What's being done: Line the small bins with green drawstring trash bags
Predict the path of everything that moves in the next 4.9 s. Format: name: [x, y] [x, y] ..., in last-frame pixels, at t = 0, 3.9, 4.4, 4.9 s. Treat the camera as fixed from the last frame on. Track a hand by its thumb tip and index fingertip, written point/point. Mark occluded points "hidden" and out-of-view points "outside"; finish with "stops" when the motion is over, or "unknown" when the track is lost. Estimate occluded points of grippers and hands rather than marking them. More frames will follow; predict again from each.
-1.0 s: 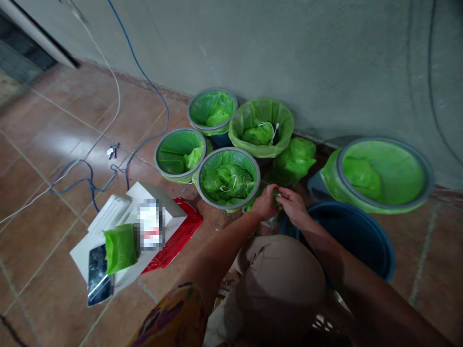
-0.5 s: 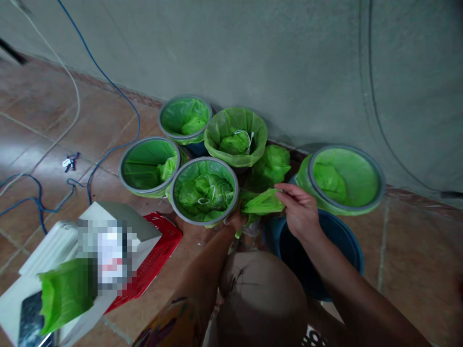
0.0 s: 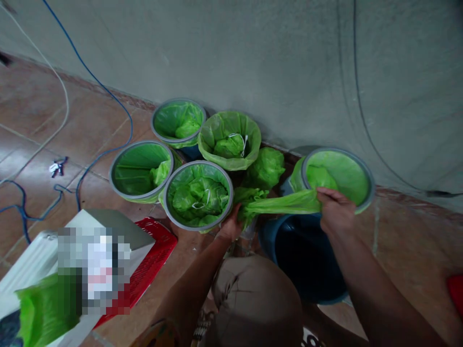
green drawstring trash bag: [279, 204] hidden hidden [359, 279]
left hand: [242, 222]/[240, 205] [304, 228]/[300, 221] unknown

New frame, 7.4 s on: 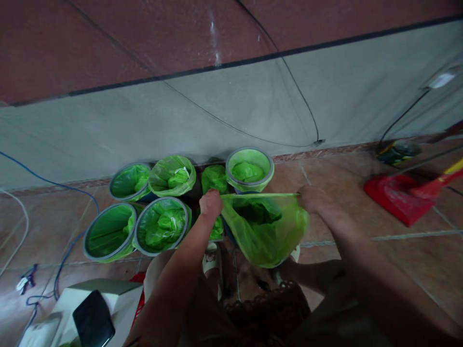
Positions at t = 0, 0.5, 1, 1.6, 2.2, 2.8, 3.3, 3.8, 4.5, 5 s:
green drawstring trash bag: [263, 227] [255, 210] [256, 218] [254, 223] [253, 217] [257, 219] [264, 228] [260, 226] [255, 217] [255, 218]
left hand: [216, 198]/[217, 197] [202, 198]/[204, 194] [225, 192]/[229, 193] [224, 211]/[224, 204] [222, 199]/[222, 202] [236, 202]/[235, 201] [227, 198]/[227, 196] [233, 203]/[232, 201] [213, 197]/[214, 195] [225, 203]/[224, 200]
right hand: [301, 199]/[299, 203] [308, 215]/[307, 217] [270, 219]/[265, 206] [290, 193]/[288, 196] [269, 217]/[267, 202] [261, 196]/[259, 198] [280, 207]/[285, 206] [271, 198]/[269, 201] [301, 205]/[300, 206] [277, 198]/[279, 203]

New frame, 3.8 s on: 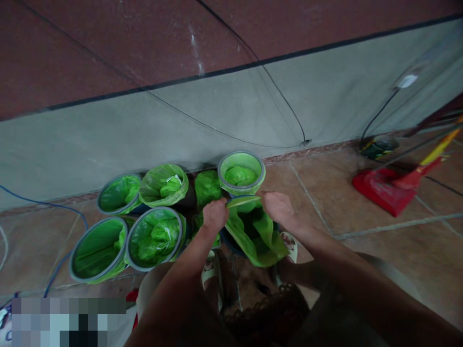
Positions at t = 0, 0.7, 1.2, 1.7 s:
green drawstring trash bag: [255, 229] [249, 220] [249, 222] [252, 224]
left hand: [226, 208]/[226, 206] [206, 204]/[207, 202] [218, 209]/[218, 206] [211, 212]/[213, 210]
right hand: [263, 201]/[262, 203] [293, 205]/[292, 206] [270, 200]/[272, 204] [279, 211]/[281, 208]

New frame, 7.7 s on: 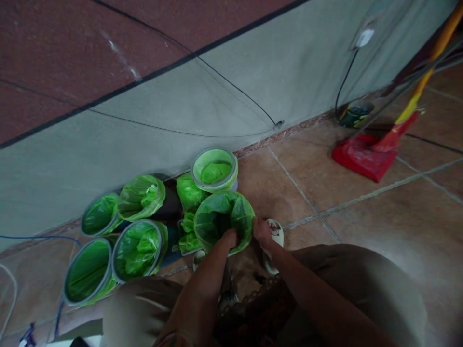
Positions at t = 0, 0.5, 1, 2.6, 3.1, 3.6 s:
left hand: [239, 242]/[241, 240] [241, 210]/[235, 202] [241, 219]/[240, 219] unknown
right hand: [252, 216]/[250, 226] [259, 204]/[254, 213] [250, 208]/[248, 211] [235, 192]/[232, 193] [230, 196]/[230, 199] [232, 187]/[232, 191]

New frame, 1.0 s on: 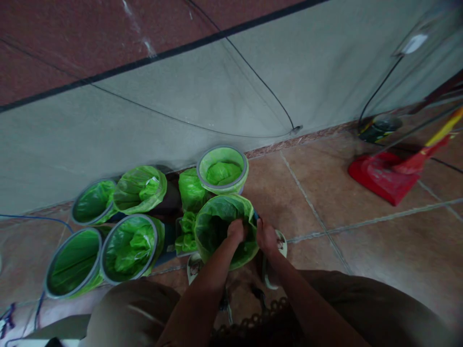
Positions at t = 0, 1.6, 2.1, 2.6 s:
right hand: [258, 218]/[255, 220] [243, 197]/[239, 198] [238, 202]/[237, 204] [241, 192]/[240, 196]

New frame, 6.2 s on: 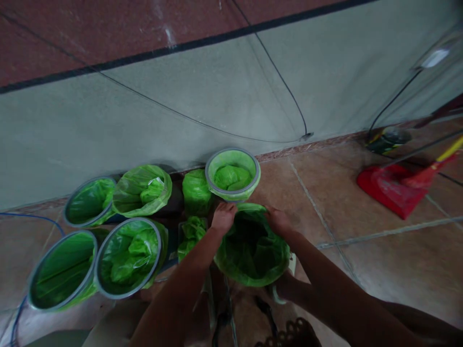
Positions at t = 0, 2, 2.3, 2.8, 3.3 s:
green drawstring trash bag: [252, 245] [244, 249] [243, 249] [247, 248] [243, 251]
left hand: [236, 212]/[238, 213] [228, 213]/[228, 212] [226, 213]/[223, 201] [213, 236]/[211, 228] [196, 226]/[196, 222]
right hand: [264, 214]/[263, 212] [250, 211]/[250, 210] [251, 202]/[253, 200] [252, 182]/[259, 184] [261, 188]/[262, 197]

